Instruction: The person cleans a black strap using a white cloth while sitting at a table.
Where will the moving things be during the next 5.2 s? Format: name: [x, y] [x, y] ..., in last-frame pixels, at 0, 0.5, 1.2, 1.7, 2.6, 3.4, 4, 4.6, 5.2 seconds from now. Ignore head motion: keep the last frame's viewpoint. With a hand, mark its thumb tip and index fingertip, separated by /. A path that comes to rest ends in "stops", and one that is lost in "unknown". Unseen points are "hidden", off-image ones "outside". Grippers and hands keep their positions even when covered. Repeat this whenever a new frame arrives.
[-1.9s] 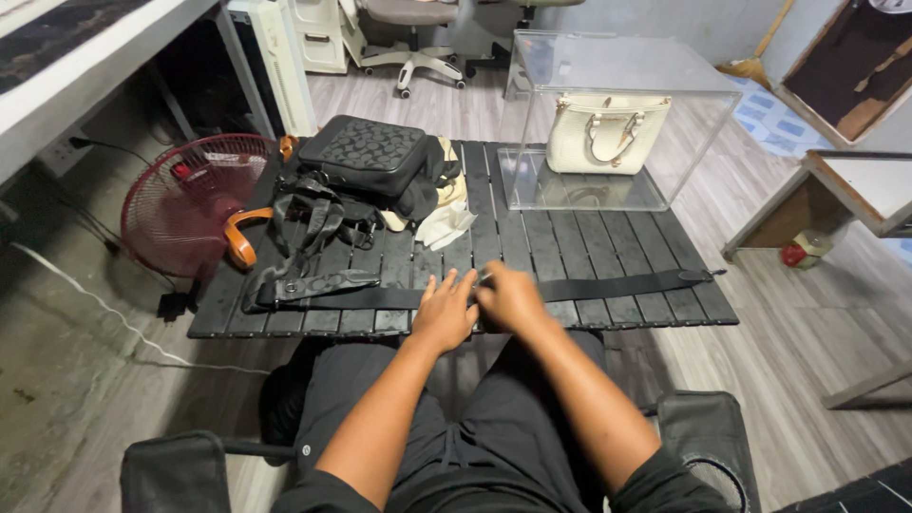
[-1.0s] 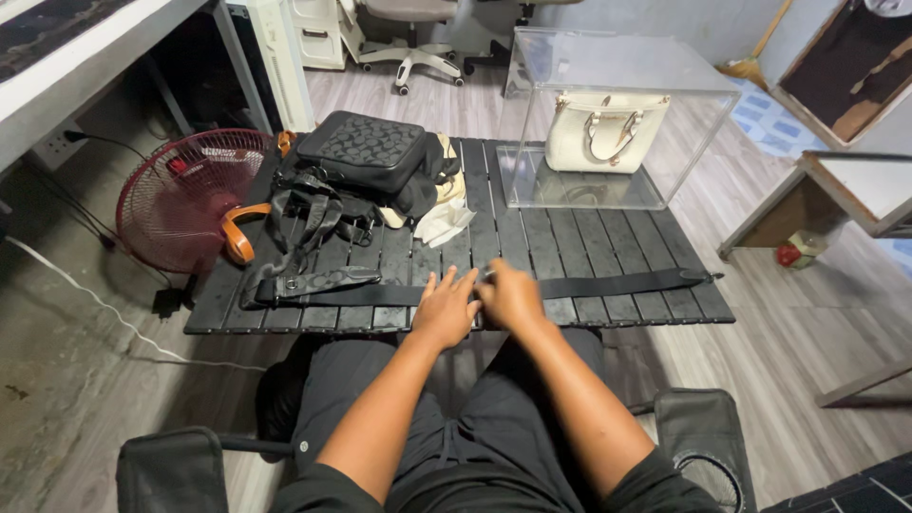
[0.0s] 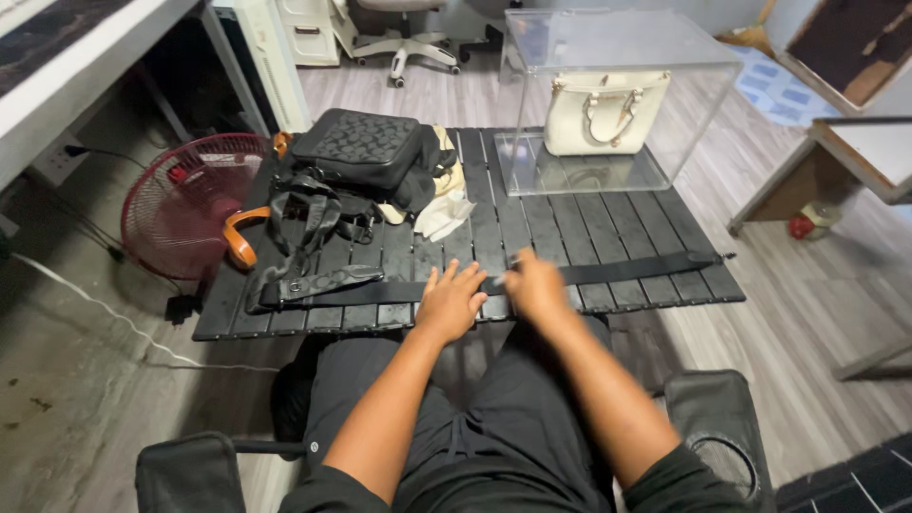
long black bag strap: [487, 286] [496, 287] [499, 288] [489, 287] [496, 283] [489, 284] [488, 292] [493, 291] [524, 284]
small black and white brush: [514, 268] [600, 257] [550, 252] [523, 256] [568, 259] [540, 266] [520, 276] [583, 271] [516, 279]
left hand: [483, 298]/[483, 273] [483, 299]/[483, 275] [481, 301]/[480, 276] [482, 300]/[481, 276] [482, 300]/[474, 267] [468, 299]/[472, 265] [466, 305]/[460, 263] [434, 308]/[418, 275] [451, 310]/[455, 290]
right hand: [507, 275]/[517, 261] [599, 261]/[607, 241] [544, 257]/[558, 245] [516, 260]/[530, 253] [554, 260]/[567, 254] [533, 270]/[543, 261] [515, 275]/[519, 264] [569, 272]/[585, 265] [516, 278]/[520, 274]

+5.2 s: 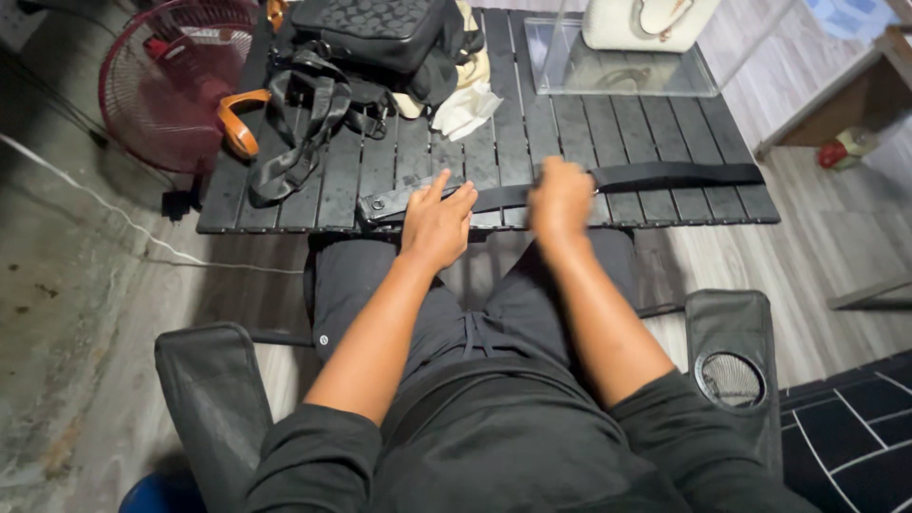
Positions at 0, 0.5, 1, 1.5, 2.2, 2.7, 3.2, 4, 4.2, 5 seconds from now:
long black bag strap: [549, 190] [565, 192] [561, 192] [574, 186] [573, 187] [569, 187] [538, 196] [521, 197] stops
small black and white brush: [542, 184] [512, 193] [488, 190] [527, 187] [502, 193] [453, 187] [413, 176] [296, 188] [340, 171] [469, 191]
left hand: [470, 214]/[474, 192] [470, 214]/[477, 194] [470, 214]/[477, 195] [473, 214]/[478, 192] [517, 210]/[496, 168] [462, 190]/[463, 178] [420, 179]/[418, 155] [305, 193]/[242, 151] [354, 169]/[319, 127] [479, 188]/[468, 184]
right hand: [541, 182]/[547, 178] [511, 193]/[517, 185] [508, 194]/[510, 182] [531, 187]/[532, 172] [515, 209]/[507, 178] [510, 215]/[532, 177] [521, 204]/[536, 177] [531, 198]/[562, 173] stops

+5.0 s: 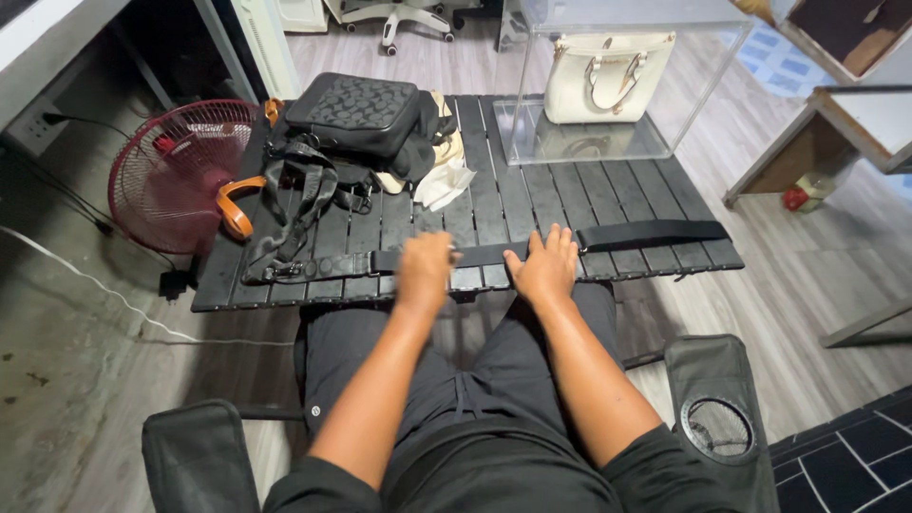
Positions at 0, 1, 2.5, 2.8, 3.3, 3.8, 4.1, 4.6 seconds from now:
small black and white brush: [447, 254] [435, 252] [489, 242] [502, 239] [524, 235] [542, 239] [487, 242] [484, 246]
left hand: [456, 251]/[446, 248] [449, 257]/[429, 247] [445, 263]/[446, 251] [449, 262]/[448, 251] stops
right hand: [507, 254]/[538, 230] [495, 250]/[496, 220] [488, 239]/[498, 227] [501, 236]/[499, 226] [520, 229]/[518, 225] [533, 237]/[535, 228] [491, 243]/[486, 237] [482, 249]/[485, 240]

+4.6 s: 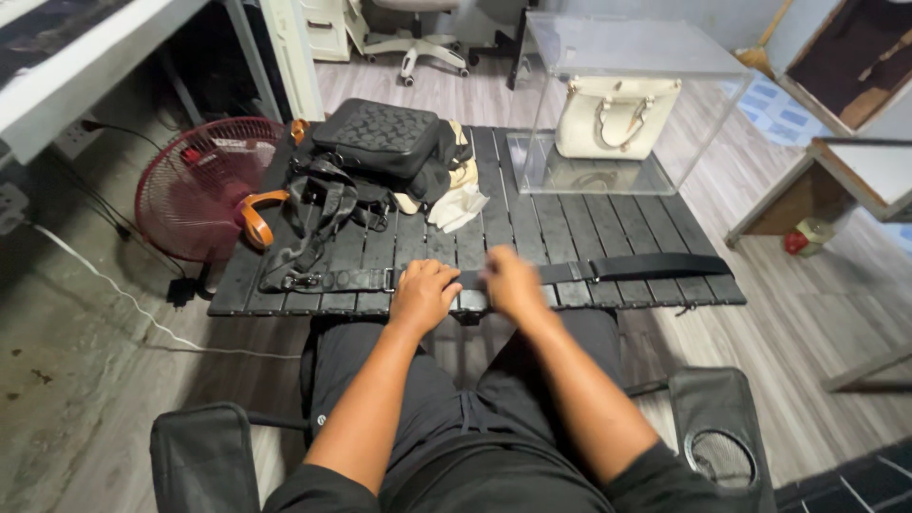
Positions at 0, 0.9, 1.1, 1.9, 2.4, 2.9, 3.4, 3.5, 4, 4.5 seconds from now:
small black and white brush: [492, 268] [520, 269] [467, 267] [525, 267] [493, 269] [493, 267] [488, 270] [462, 272] [479, 262] [524, 262]
right hand: [490, 271]/[492, 262] [516, 268]/[515, 264] [466, 267]/[466, 262] [528, 254]/[526, 259] [491, 258]/[489, 255] [489, 260]/[490, 262] [485, 264]/[484, 266] [464, 272]/[466, 262] [478, 260]/[481, 249] [516, 259]/[513, 245]

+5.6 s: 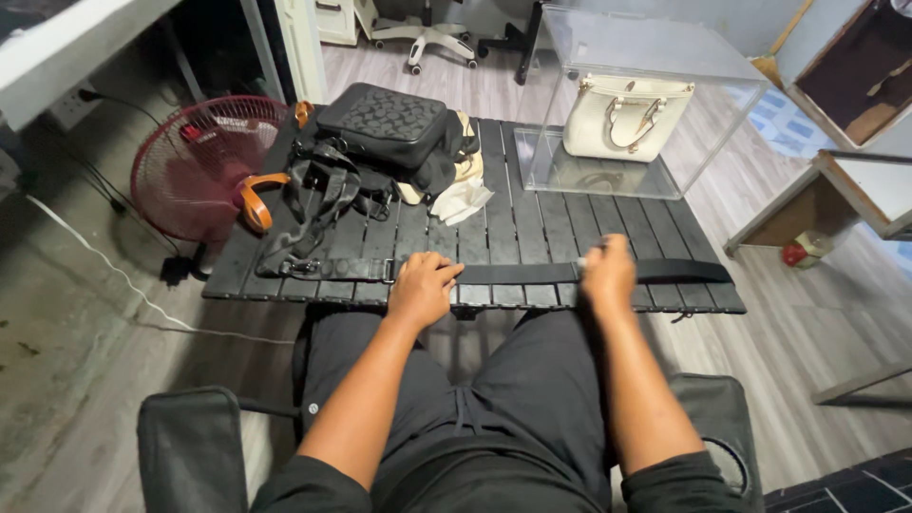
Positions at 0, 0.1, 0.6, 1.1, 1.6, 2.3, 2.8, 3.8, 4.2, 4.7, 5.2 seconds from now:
small black and white brush: [594, 256] [620, 258] [493, 260] [455, 261] [399, 262] [449, 272] [449, 270] [437, 257] [437, 263] [404, 264] [392, 263]
left hand: [453, 283]/[461, 268] [453, 284]/[462, 269] [455, 284]/[460, 268] [451, 285]/[452, 252] [413, 265]/[403, 255] [455, 277]/[446, 275] [447, 270]/[439, 259] [441, 259]/[435, 251] [446, 265]/[435, 254] [405, 266]/[409, 259] [399, 265]/[390, 261]
right hand: [596, 246]/[604, 238] [617, 257]/[624, 247] [489, 261]/[493, 250] [447, 268]/[455, 257] [494, 278]/[492, 257] stops

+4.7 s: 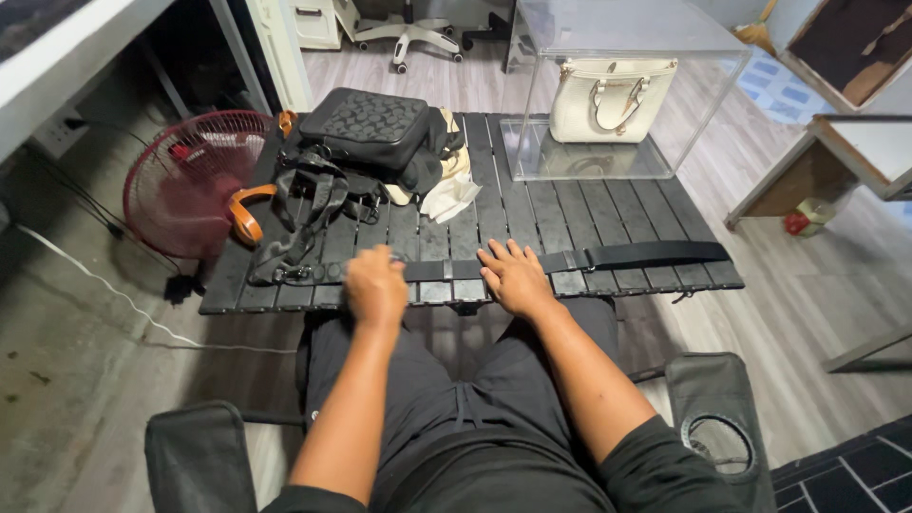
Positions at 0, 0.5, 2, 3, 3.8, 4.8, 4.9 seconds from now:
small black and white brush: [392, 264] [380, 263] [406, 262] [428, 259] [392, 267] [410, 268] [407, 267]
left hand: [393, 265]/[396, 258] [387, 265]/[378, 261] [407, 253]/[412, 249] [434, 262]/[427, 253] [406, 271]/[391, 261] [431, 265]/[411, 260] [429, 265]/[409, 260]

